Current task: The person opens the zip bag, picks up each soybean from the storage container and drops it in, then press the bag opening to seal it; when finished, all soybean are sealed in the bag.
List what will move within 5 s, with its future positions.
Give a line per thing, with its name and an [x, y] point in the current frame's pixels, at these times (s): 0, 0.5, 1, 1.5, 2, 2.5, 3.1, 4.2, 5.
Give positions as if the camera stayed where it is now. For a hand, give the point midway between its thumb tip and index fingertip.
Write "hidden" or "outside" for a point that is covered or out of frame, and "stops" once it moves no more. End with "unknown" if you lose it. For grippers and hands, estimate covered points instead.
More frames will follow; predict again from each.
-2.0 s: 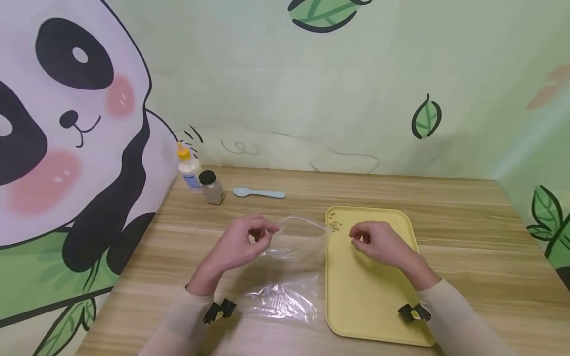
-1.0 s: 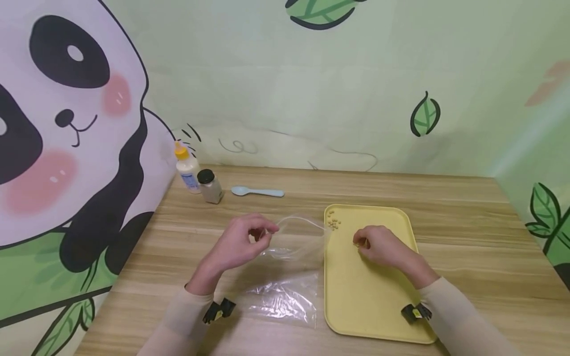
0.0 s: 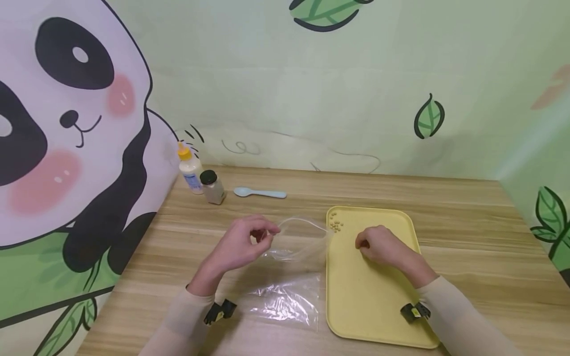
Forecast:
small yellow soybean: hidden [358, 247] [358, 247] [357, 240] [352, 234] [348, 227] [342, 221] [326, 220] [301, 227]
right hand: [351, 242] [351, 242] [351, 242] [350, 236] [345, 231] [341, 225] [337, 220] [321, 218] [298, 226]

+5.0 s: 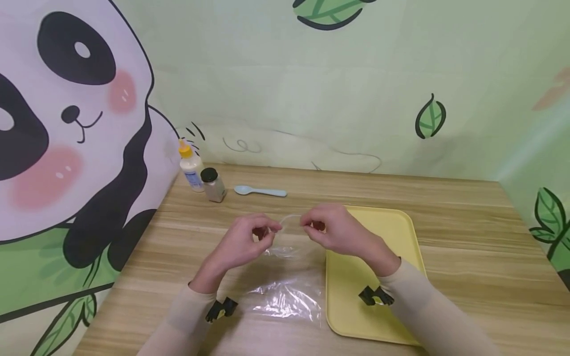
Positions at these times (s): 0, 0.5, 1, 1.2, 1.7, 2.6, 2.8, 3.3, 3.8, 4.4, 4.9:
right hand: [299, 225] [292, 229] [293, 228] [295, 227] [305, 217] [324, 212] [326, 214] [329, 218] [332, 222] stops

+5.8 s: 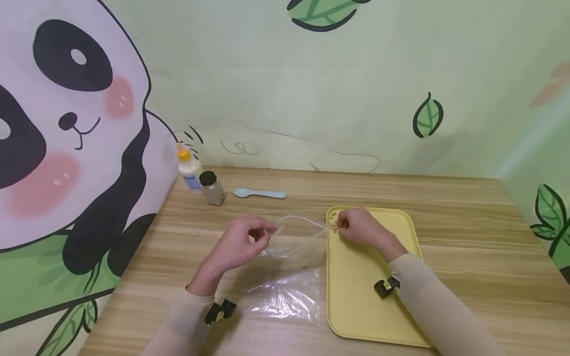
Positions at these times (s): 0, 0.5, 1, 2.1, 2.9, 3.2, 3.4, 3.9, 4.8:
small yellow soybean: [338, 229] [339, 227] [340, 224] [337, 219] [329, 217] [325, 217] [324, 217] [315, 218] [299, 228]
right hand: [333, 225] [334, 224] [335, 223] [331, 217] [324, 216] [321, 215] [319, 215] [312, 217] [297, 226]

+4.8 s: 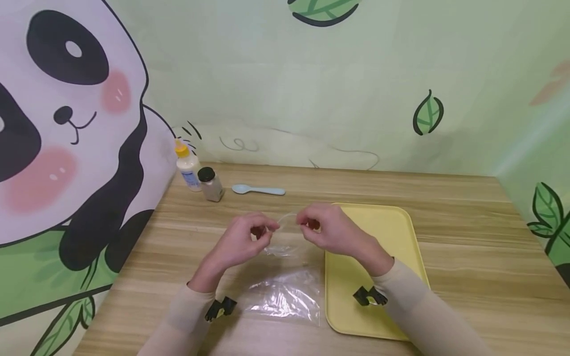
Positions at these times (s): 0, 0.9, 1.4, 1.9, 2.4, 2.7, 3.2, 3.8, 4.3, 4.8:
small yellow soybean: [298, 224] [287, 231] hidden hidden hidden hidden hidden hidden hidden hidden
right hand: [296, 223] [285, 229] [285, 231] [287, 226] [297, 212] [305, 206] [315, 207] [324, 214] [326, 219] [327, 223]

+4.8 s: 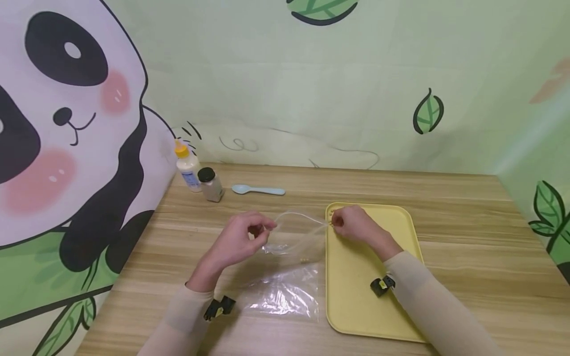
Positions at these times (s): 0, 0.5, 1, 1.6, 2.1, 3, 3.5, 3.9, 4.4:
small yellow soybean: hidden hidden [333, 226] [332, 224] [334, 218] [332, 209] [328, 207] [319, 207] [308, 212]
right hand: [328, 223] [326, 223] [328, 223] [327, 221] [328, 216] [326, 207] [323, 206] [315, 207] [306, 211]

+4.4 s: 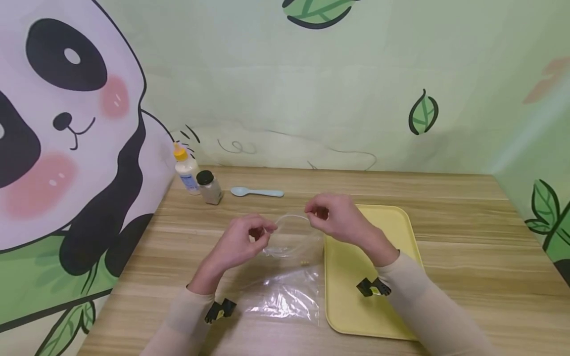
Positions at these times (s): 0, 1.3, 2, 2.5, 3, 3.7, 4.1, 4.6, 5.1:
small yellow soybean: [306, 213] [292, 228] hidden hidden hidden hidden hidden hidden hidden
right hand: [304, 213] [290, 227] [297, 218] [309, 209] [318, 209] [326, 210] [329, 211] [331, 213] [332, 215]

